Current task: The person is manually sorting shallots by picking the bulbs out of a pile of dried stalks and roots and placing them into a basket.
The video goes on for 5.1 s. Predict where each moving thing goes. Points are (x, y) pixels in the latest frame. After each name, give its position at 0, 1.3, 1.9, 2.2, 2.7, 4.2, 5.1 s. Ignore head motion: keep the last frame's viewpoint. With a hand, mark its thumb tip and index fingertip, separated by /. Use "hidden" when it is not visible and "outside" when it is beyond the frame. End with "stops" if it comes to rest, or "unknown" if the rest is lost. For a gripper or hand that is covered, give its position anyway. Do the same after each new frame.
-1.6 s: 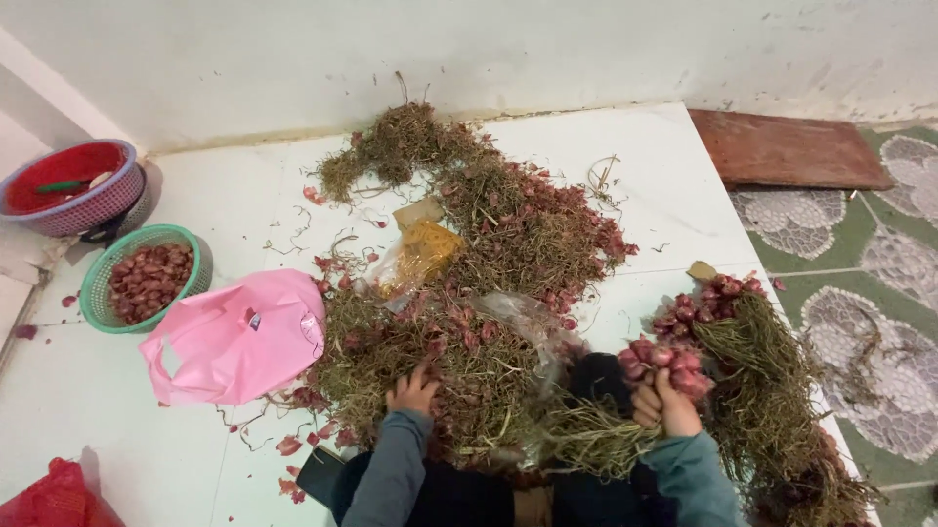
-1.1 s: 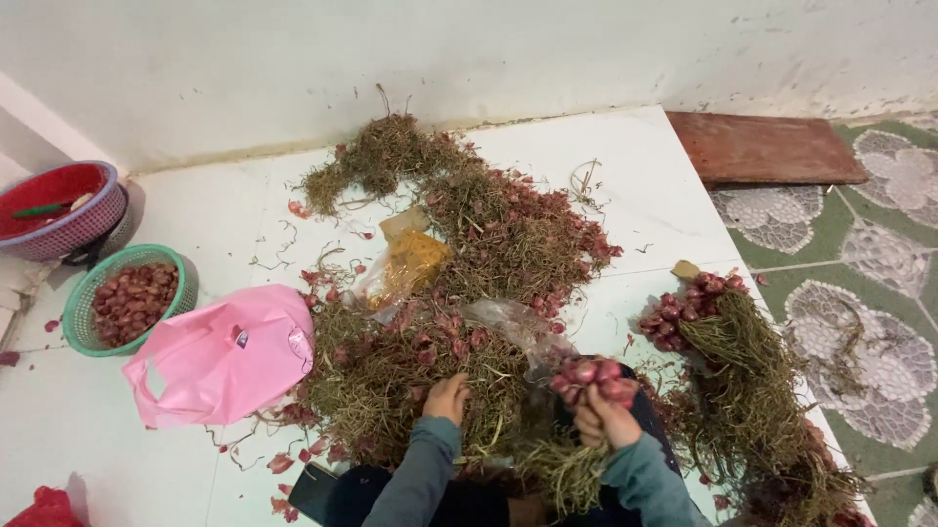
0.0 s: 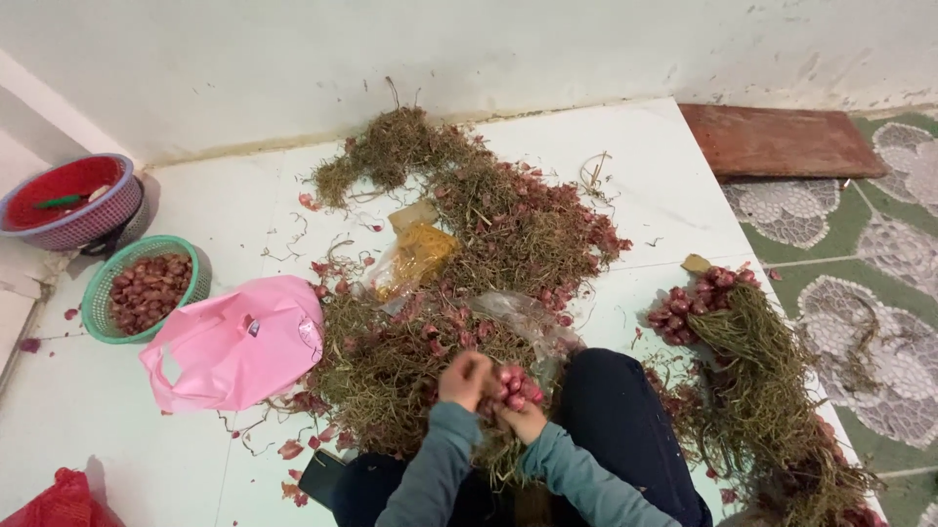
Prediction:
bunch of red shallots with dried stalks: (511, 405) (549, 394) (550, 393) (550, 396) (532, 401) stops
left hand: (489, 364)/(486, 366) (452, 379)/(453, 390) (482, 402)/(486, 385) (490, 381)/(485, 378) (516, 400)/(515, 394) (508, 389)/(496, 382) (495, 416)/(488, 403)
right hand: (496, 403)/(494, 405) (542, 380)/(535, 374) (540, 380)/(527, 402) (538, 382)/(525, 394) (525, 392)/(505, 389) (512, 397)/(507, 419) (526, 381)/(518, 392)

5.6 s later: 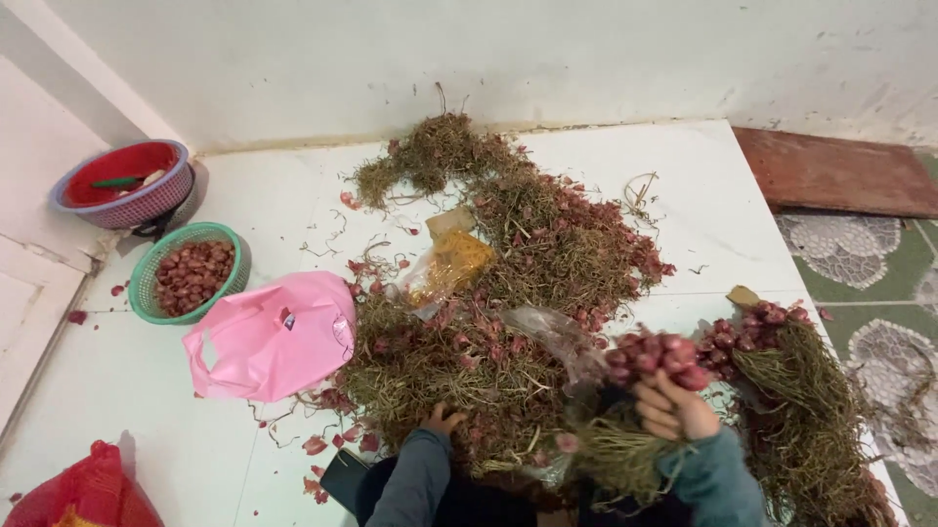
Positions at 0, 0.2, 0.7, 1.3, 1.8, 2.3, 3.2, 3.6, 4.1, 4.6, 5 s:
bunch of red shallots with dried stalks: (645, 392) (666, 406) (592, 421) (554, 417) (551, 416) (522, 420) (518, 419) (521, 415) (519, 418) (568, 397) (664, 400)
left hand: (468, 418)/(447, 401) (453, 433)/(467, 413) (458, 396)/(455, 387) (471, 397)/(464, 382) (473, 395)/(464, 391) (487, 411)/(492, 385) (501, 418)/(492, 404) (492, 415)/(489, 406) (461, 375)/(473, 372) (439, 430)/(446, 433) (435, 398)/(434, 390)
right hand: (653, 373)/(661, 395) (670, 387)/(680, 416) (589, 405)/(604, 435) (545, 403)/(560, 429) (541, 403)/(556, 429) (505, 413)/(503, 406) (491, 429)/(497, 405) (496, 426)/(497, 406) (502, 426)/(506, 411) (569, 377)/(568, 402) (657, 390)/(658, 380)

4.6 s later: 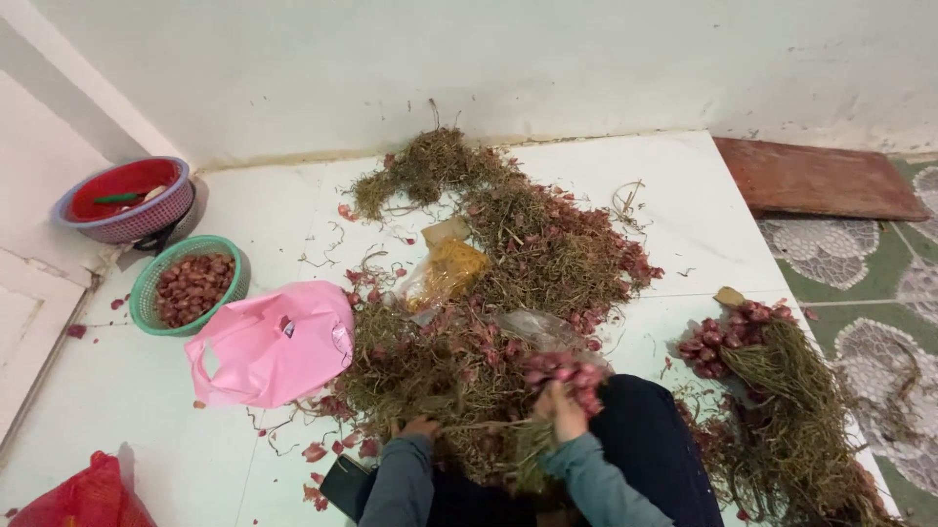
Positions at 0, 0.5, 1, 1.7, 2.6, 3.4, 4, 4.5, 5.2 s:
bunch of red shallots with dried stalks: (555, 398) (646, 398) (584, 408) (520, 418) (517, 424) (498, 443) (499, 451) (523, 439) (526, 392)
thin yellow rubber band: hidden hidden hidden (413, 397) (482, 424) (453, 413) (466, 421) (487, 419) hidden
left hand: (431, 436)/(438, 439) (426, 404)/(425, 397) (413, 308)/(410, 309) (416, 381)/(414, 383) (498, 428)/(484, 422) (443, 387)/(440, 394) (459, 391)/(462, 390) (478, 399)/(477, 392) (488, 405)/(489, 399)
right hand: (556, 379)/(555, 404) (638, 386)/(639, 377) unknown

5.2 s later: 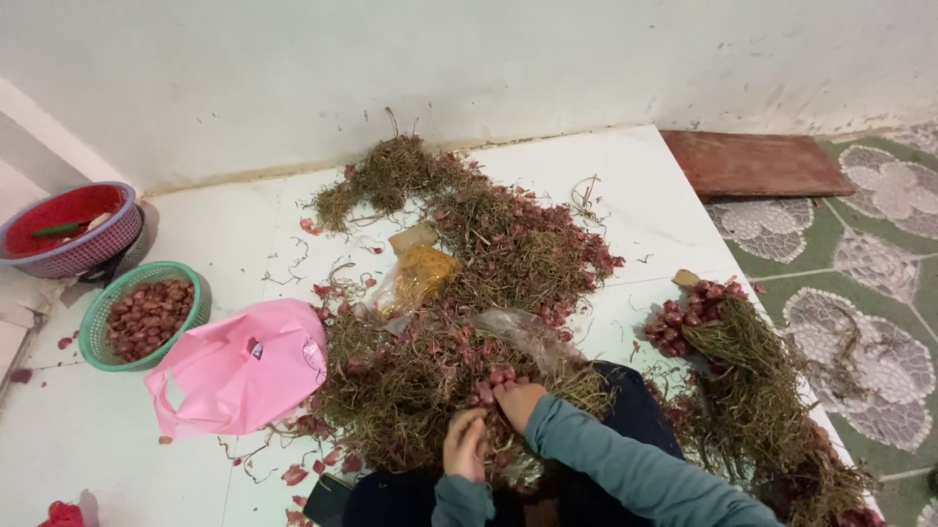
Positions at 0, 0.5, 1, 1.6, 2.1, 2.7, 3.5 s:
bunch of red shallots with dried stalks: (516, 398) (528, 403) (506, 406) (611, 327) (703, 309) stops
left hand: (480, 418)/(480, 412) (492, 407)/(492, 411) (497, 426)/(468, 406) (565, 522)/(573, 525) (512, 508)/(523, 507) (468, 425)/(473, 422) (483, 422)/(473, 409)
right hand: (507, 402)/(498, 389) (507, 429)/(499, 417) (504, 423)/(508, 377) (609, 322)/(601, 290) (723, 294)/(727, 293) (765, 361)/(788, 330) (517, 467)/(493, 458)

